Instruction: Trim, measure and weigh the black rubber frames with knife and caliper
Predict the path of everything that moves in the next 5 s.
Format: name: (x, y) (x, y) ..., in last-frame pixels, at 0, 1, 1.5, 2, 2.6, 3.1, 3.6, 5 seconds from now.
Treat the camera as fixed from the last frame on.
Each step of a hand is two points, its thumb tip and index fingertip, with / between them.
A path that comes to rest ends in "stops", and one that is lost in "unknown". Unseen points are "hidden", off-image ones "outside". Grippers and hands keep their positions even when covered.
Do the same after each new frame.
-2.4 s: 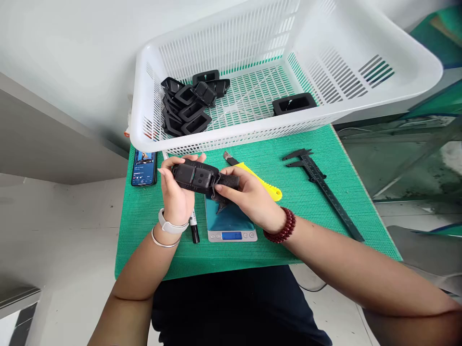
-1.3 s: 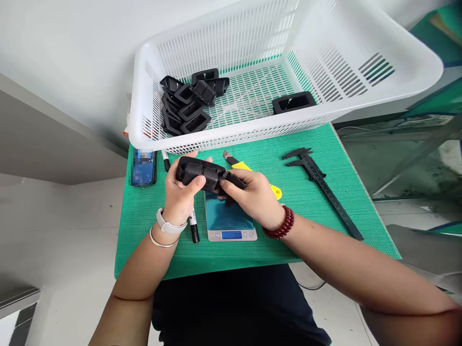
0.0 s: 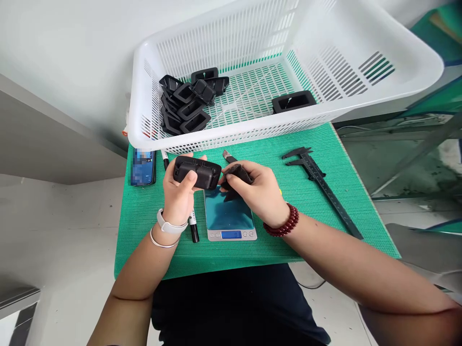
right hand: (227, 178)/(224, 176) (221, 182)/(218, 184) (232, 166)/(232, 171) (216, 180)/(221, 179) (220, 179)/(223, 177) (218, 183)/(223, 177) (221, 183)/(225, 186) (216, 183)/(215, 177)

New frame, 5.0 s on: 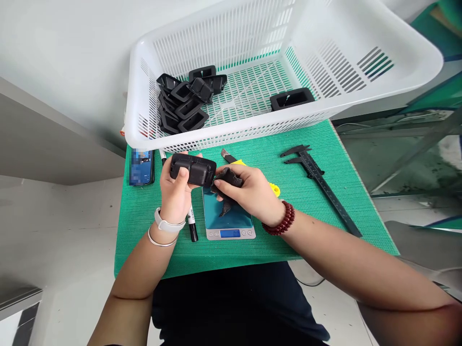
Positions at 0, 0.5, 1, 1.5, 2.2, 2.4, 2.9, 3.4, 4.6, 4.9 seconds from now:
black rubber frame: (193, 170) (197, 172) (200, 174) (193, 169) (197, 171) (198, 173) (194, 168) (198, 172) (204, 181) (204, 181)
left hand: (183, 169)/(185, 156) (193, 176)/(191, 157) (196, 176)/(193, 158) (181, 165)/(186, 156) (189, 172)/(189, 161) (193, 174)/(192, 163) (191, 170)/(183, 161) (194, 177)/(192, 157) (212, 191)/(200, 178) (212, 191)/(201, 178)
right hand: (213, 182)/(212, 176) (216, 183)/(218, 184) (222, 182)/(219, 184) (220, 177)/(215, 176) (217, 180)/(217, 174) (219, 181)/(218, 183) (227, 168)/(223, 173) (219, 175)/(219, 171) (222, 179)/(220, 182) (223, 181)/(220, 182)

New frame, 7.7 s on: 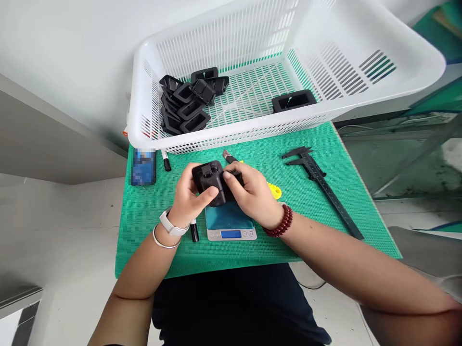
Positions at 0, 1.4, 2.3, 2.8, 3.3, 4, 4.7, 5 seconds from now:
black rubber frame: (209, 181) (207, 180) (207, 181) (207, 181) (208, 180) (208, 178) (208, 176) (201, 166)
black cloth: (231, 184) (234, 181) (232, 182) (232, 181) (231, 180) (234, 180) (234, 179) (241, 167)
left hand: (219, 191)/(209, 174) (219, 190)/(203, 175) (217, 189)/(203, 176) (218, 191)/(204, 176) (218, 190)/(205, 174) (214, 185)/(206, 169) (211, 184)/(206, 166) (202, 175)/(198, 157)
right hand: (225, 174)/(224, 181) (223, 179)/(219, 178) (222, 178)/(219, 179) (223, 177)/(221, 180) (223, 177)/(221, 179) (223, 176)/(219, 179) (225, 173)/(223, 176) (239, 158)/(237, 163)

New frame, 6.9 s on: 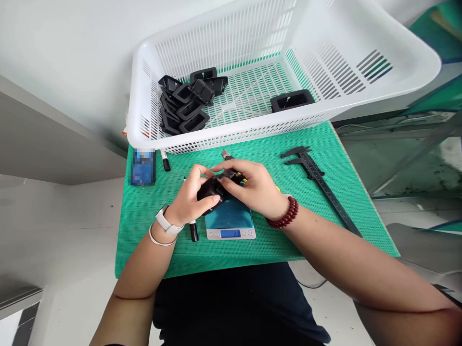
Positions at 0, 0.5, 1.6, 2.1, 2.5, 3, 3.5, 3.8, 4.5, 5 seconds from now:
black rubber frame: (210, 189) (209, 190) (203, 173) (205, 172) (203, 172) (196, 168) (202, 174) (204, 175) (203, 174) (206, 176)
left hand: (221, 197)/(212, 181) (220, 198)/(209, 177) (207, 178)/(200, 167) (207, 178)/(199, 165) (202, 176)/(196, 165) (201, 172)/(189, 163) (208, 179)/(197, 167) (211, 181)/(199, 168) (206, 180)/(196, 168) (216, 183)/(201, 169)
right hand: (222, 178)/(212, 172) (225, 180)/(211, 169) (228, 174)/(231, 151) (230, 171)/(234, 152) (224, 170)/(225, 153) (226, 164)/(221, 152) (223, 169)/(217, 159) (224, 166)/(224, 163) (223, 175)/(224, 176) (232, 169)/(228, 169)

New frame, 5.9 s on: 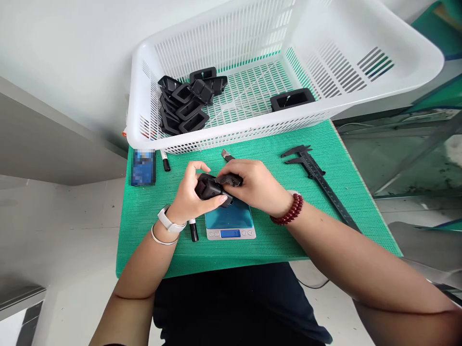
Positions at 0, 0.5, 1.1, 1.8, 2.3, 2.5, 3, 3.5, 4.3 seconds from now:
black rubber frame: (212, 189) (207, 179) (207, 178) (211, 174) (211, 175) (208, 174) stops
left hand: (226, 200)/(208, 173) (209, 181)/(200, 162) (213, 183)/(205, 158) (219, 189)/(205, 164) (220, 191)/(207, 164) (216, 189)/(205, 163) (208, 182)/(201, 161) (205, 182)/(199, 161) (212, 184)/(205, 161)
right hand: (226, 182)/(218, 183) (225, 163)/(218, 168) (222, 174)/(221, 178) (229, 171)/(222, 173) (231, 173)/(221, 174) (225, 174)/(220, 175) (230, 168)/(223, 175) (222, 170)/(220, 178) (221, 172)/(217, 178)

